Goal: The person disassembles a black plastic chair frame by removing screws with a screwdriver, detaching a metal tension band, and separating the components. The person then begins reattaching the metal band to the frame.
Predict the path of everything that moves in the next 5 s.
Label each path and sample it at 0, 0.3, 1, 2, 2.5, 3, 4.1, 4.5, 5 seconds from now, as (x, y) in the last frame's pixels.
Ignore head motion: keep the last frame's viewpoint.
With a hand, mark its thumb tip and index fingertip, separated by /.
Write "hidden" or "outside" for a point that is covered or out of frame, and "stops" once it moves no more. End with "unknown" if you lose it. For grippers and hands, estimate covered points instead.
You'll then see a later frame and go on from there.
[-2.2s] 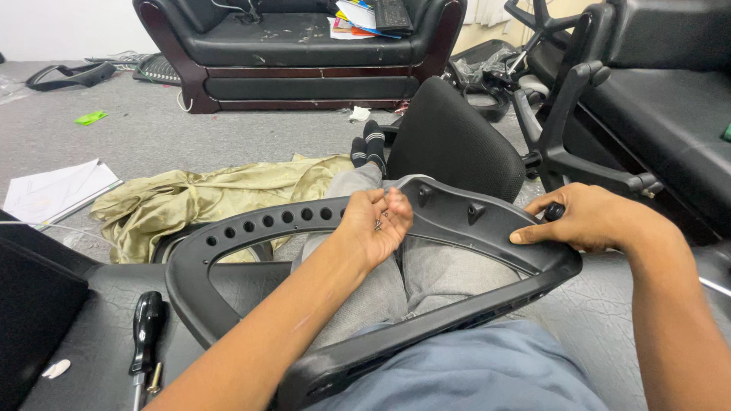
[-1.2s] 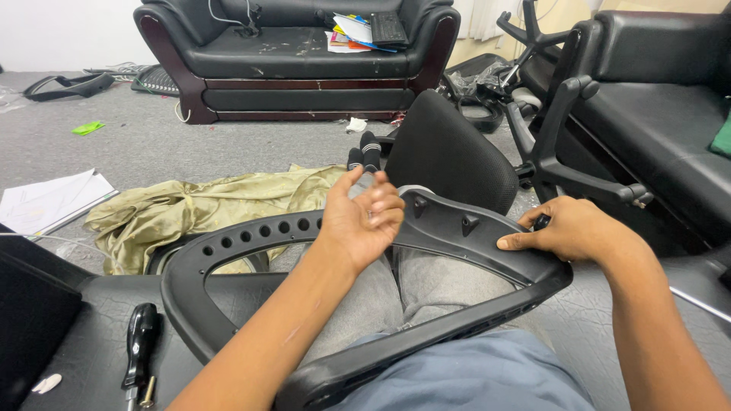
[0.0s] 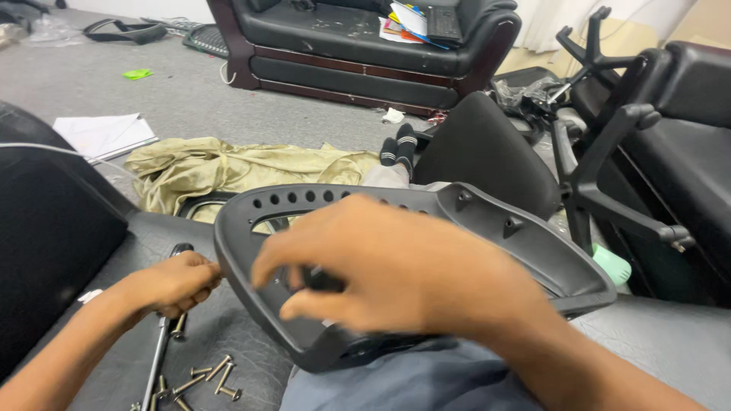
black plastic chair frame with holes: (400, 200) (400, 200) (400, 200) (400, 200) (400, 200) (420, 200) (361, 211) (363, 215) (350, 220)
screwdriver with ribbed black handle: (323, 280) (330, 278) (242, 355) (440, 168) (697, 218) (692, 226) (633, 205) (613, 205) (600, 213)
left hand: (226, 274)/(207, 294) (207, 294)/(203, 308) (187, 340)/(210, 333) (224, 241)/(234, 257) (551, 252)/(524, 270) (587, 248)/(555, 277) (557, 258)/(539, 212) (545, 249)/(517, 241) (442, 211)/(432, 225)
right hand: (300, 314)/(272, 280) (233, 407)/(171, 362) (239, 398)/(182, 378) (424, 71)/(424, 56) outside outside (696, 144)/(704, 129) (665, 138)/(655, 136) (652, 151)/(643, 150)

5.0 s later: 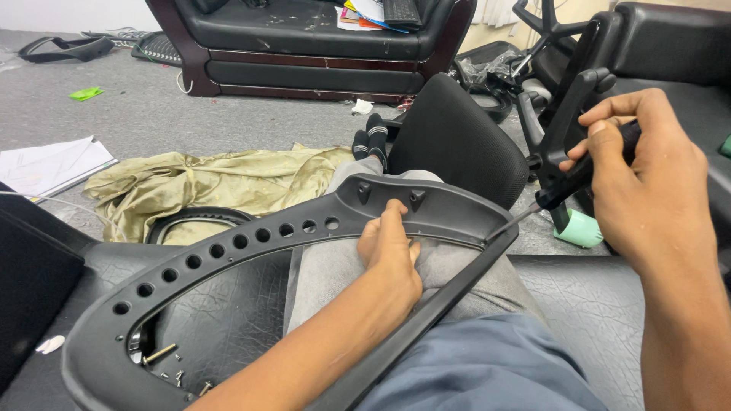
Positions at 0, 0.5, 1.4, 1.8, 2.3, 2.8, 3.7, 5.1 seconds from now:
black plastic chair frame with holes: (320, 225) (306, 190) (322, 115) (355, 102) (359, 126) (367, 134) (373, 135) (339, 136)
screwdriver with ribbed black handle: (560, 191) (545, 191) (540, 206) (504, 232) (509, 233) (504, 230) (555, 225) (543, 223)
left hand: (410, 204)/(402, 219) (421, 166)/(401, 189) (385, 103)/(383, 95) (427, 88)/(418, 74) (404, 102)/(405, 106) (454, 142)/(433, 142) (505, 161)/(432, 150) (485, 150)/(393, 169)
right hand: (601, 122)/(593, 122) (590, 132)/(575, 138) (579, 163)/(577, 159) (513, 241)/(523, 220) (512, 250)/(529, 232) (507, 242)/(523, 230) (572, 232)/(588, 228) (562, 223)/(573, 219)

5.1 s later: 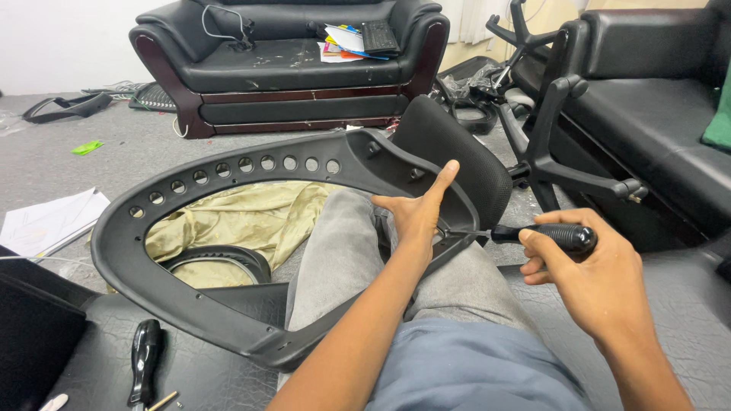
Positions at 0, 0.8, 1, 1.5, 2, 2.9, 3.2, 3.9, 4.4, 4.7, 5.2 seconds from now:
screwdriver with ribbed black handle: (514, 234) (525, 230) (524, 231) (523, 228) (520, 214) (512, 229) (522, 234) (522, 222) stops
left hand: (455, 168)/(373, 192) (431, 161)/(372, 190) (432, 162)/(369, 194) (435, 163)/(371, 191) stops
right hand: (530, 233)/(542, 228) (554, 222)/(578, 219) (554, 222)/(578, 220) (543, 214)/(577, 228) (544, 223)/(547, 200) (520, 194)/(530, 179) (547, 190)/(560, 224) (544, 230)/(555, 218) (537, 217)/(542, 214) (542, 213)/(553, 196) (542, 207)/(547, 200)

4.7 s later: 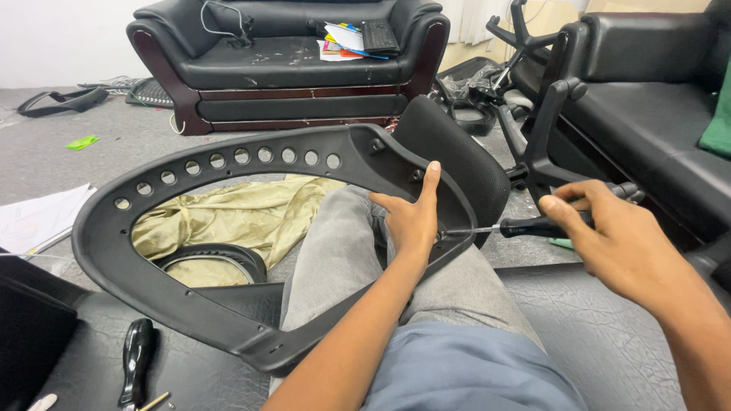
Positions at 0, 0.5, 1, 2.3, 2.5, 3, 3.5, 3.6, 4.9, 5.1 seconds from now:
right hand: (542, 219)/(553, 202) (542, 213)/(547, 206) (532, 227)/(528, 208) (531, 241)/(537, 188) (548, 220)/(543, 189) (549, 229)/(529, 212) (526, 217)/(535, 202) (523, 217)/(537, 188) (559, 191)/(552, 186) (550, 190)/(554, 207)

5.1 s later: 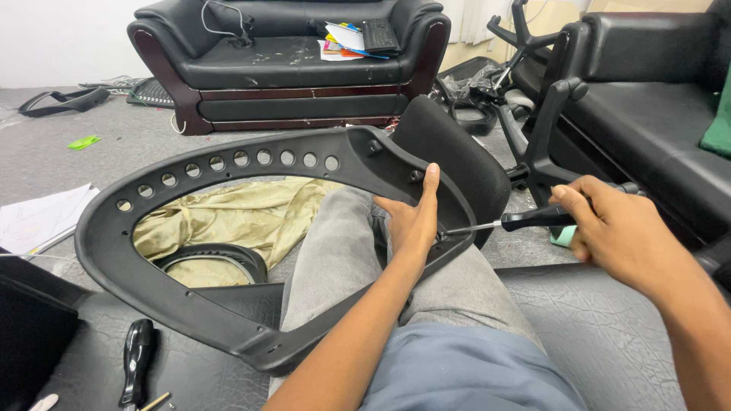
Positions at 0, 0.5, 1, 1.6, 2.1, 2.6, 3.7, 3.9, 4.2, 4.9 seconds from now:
screwdriver with ribbed black handle: (522, 219) (515, 218) (516, 217) (513, 212) (514, 213) (514, 210) (557, 285) (537, 299) (529, 300) (544, 255)
left hand: (437, 169)/(370, 187) (437, 167)/(371, 187) (438, 168)/(370, 190) (437, 168)/(372, 190) (438, 172)/(374, 193) (440, 172)/(373, 192) (430, 222)/(375, 202) (434, 213)/(378, 202) (430, 205)/(379, 204) (429, 220)/(382, 197)
right hand: (550, 189)/(554, 206) (529, 213)/(535, 208) (534, 202)/(535, 187) (520, 227)/(516, 211) (528, 189)/(543, 174) (523, 212)/(519, 174) (485, 215)/(491, 210) (472, 229)/(486, 219) (473, 232)/(479, 228) (526, 209)/(531, 188)

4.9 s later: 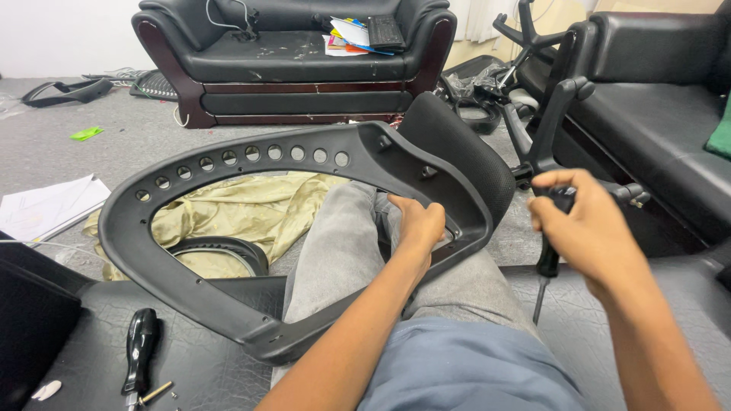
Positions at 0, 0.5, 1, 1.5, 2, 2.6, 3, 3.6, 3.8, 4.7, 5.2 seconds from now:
black plastic chair frame with holes: (331, 156) (344, 145) (342, 148) (340, 149) (341, 151) (340, 151) (345, 148) (343, 148) (343, 148) (342, 151) (341, 155)
screwdriver with ribbed black handle: (549, 253) (536, 209) (545, 243) (556, 237) (558, 241) (552, 239) (542, 225) (547, 229) (540, 218) (537, 212) (528, 213)
left hand: (434, 216)/(386, 192) (453, 225)/(400, 178) (459, 231)/(397, 181) (456, 225)/(398, 188) (453, 229)/(392, 193) (452, 228)/(396, 195) stops
right hand: (533, 207)/(538, 186) (563, 154)/(576, 161) (572, 238)/(573, 227) (582, 239)/(595, 233) (587, 239)/(598, 238) (584, 233)/(589, 227) (561, 227)/(581, 185) (582, 214)/(585, 193) (563, 221)/(560, 198) (579, 175)/(592, 187) (539, 229)/(557, 208)

